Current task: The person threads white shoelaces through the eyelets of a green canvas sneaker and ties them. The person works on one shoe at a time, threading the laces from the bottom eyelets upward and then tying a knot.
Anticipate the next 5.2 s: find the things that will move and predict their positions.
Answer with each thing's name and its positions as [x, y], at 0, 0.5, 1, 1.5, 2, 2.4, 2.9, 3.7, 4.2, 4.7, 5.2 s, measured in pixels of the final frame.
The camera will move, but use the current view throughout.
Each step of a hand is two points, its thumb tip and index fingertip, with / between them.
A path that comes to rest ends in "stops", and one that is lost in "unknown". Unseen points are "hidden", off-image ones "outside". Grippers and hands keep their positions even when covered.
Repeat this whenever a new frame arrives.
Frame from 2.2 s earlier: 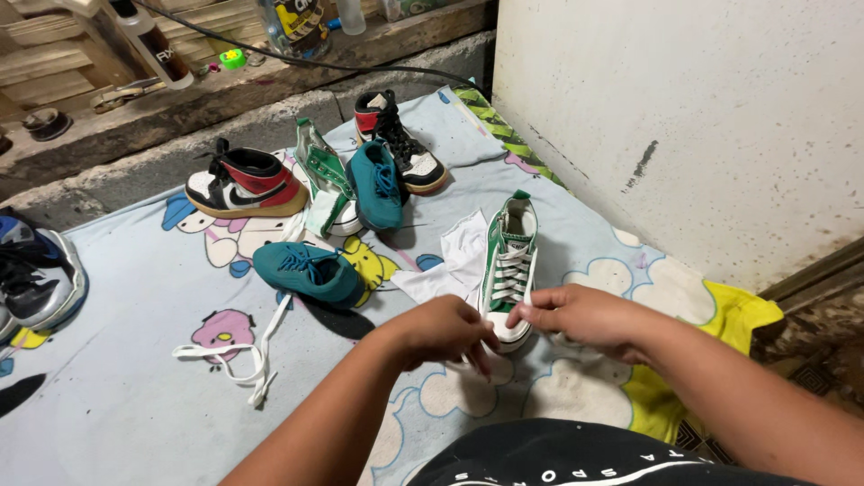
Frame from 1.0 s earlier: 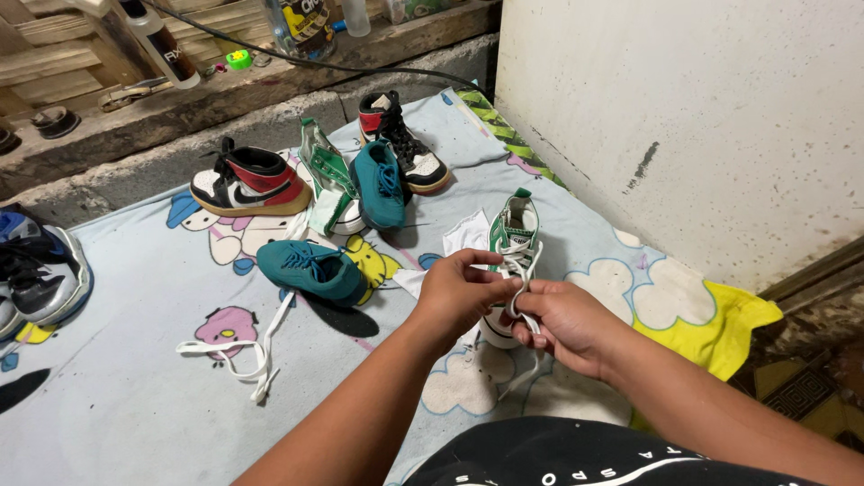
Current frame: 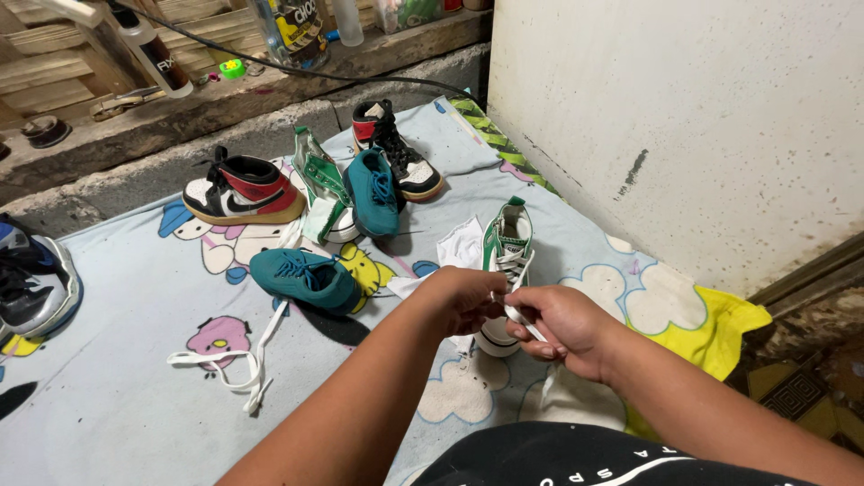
white shoelace: [510, 286] [508, 291] [507, 256] [509, 249] [509, 249] [511, 257] [521, 257] [511, 254] stops
left hand: [511, 286]/[502, 297] [474, 296]/[468, 304] [412, 240]/[405, 250] [375, 234]/[365, 241] [498, 266]/[496, 227] [534, 327]/[466, 238] [510, 343]/[476, 272] [503, 262]/[492, 254] [488, 243]/[485, 241] [469, 242]/[463, 231] [497, 269]/[491, 264]
right hand: [513, 293]/[508, 311] [516, 286]/[516, 309] [553, 260]/[552, 269] [575, 249]/[578, 257] [528, 257]/[530, 227] [520, 243]/[519, 237] [532, 234]/[534, 232] [528, 260]/[537, 240] [549, 253]/[548, 249] [562, 251]/[571, 243] [528, 275]/[533, 267]

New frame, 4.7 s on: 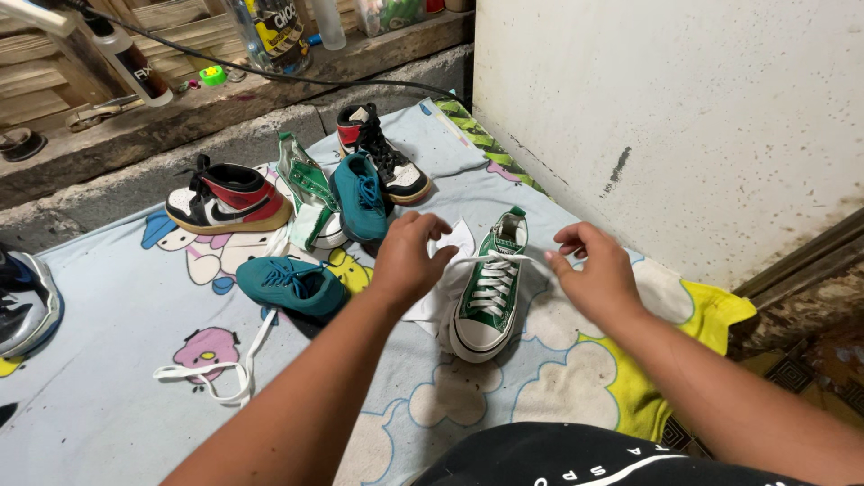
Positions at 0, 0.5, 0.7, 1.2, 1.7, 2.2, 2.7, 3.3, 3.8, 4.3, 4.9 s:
left hand: [456, 251]/[450, 239] [485, 277]/[478, 272] [479, 274]/[477, 268] [478, 276]/[475, 265] [465, 278]/[472, 273] [481, 268]/[477, 260] [480, 272]/[480, 263] [479, 263]/[480, 251] [470, 262]/[476, 254] [451, 263]/[464, 250] [481, 274]/[472, 256]
right hand: [549, 257]/[557, 248] [516, 282]/[520, 274] [514, 285]/[520, 275] [510, 288]/[515, 276] [511, 290]/[518, 285] [511, 278]/[514, 270] [507, 280]/[513, 273] [521, 270]/[520, 257] [516, 271]/[519, 263] [528, 270]/[534, 261] [519, 272]/[525, 243]

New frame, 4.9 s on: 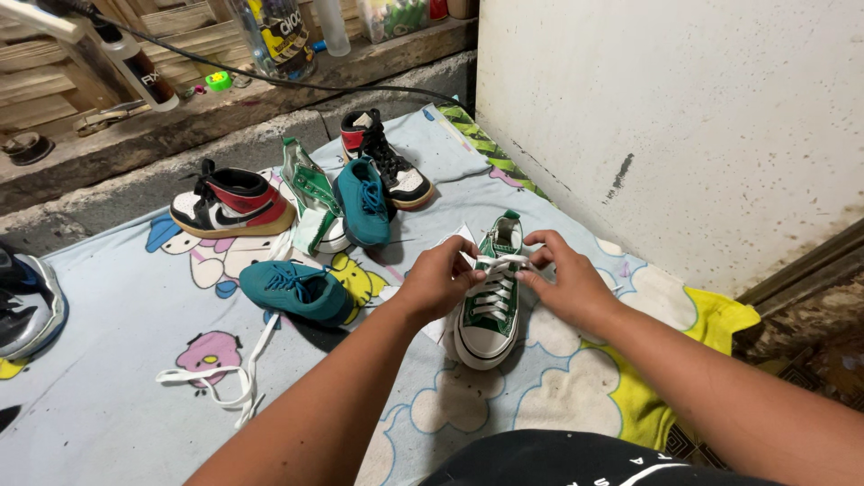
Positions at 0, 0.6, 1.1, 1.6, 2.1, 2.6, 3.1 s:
left hand: [484, 275]/[475, 258] [449, 255]/[446, 256] [430, 256]/[434, 255] [439, 281]/[435, 274] [482, 262]/[478, 260] [466, 268]/[469, 276] [463, 233]/[476, 231]
right hand: [522, 274]/[528, 245] [561, 238]/[563, 236] [570, 254]/[569, 255] [550, 276]/[548, 276] [527, 255]/[529, 252] [538, 264]/[544, 277] [553, 231]/[541, 241]

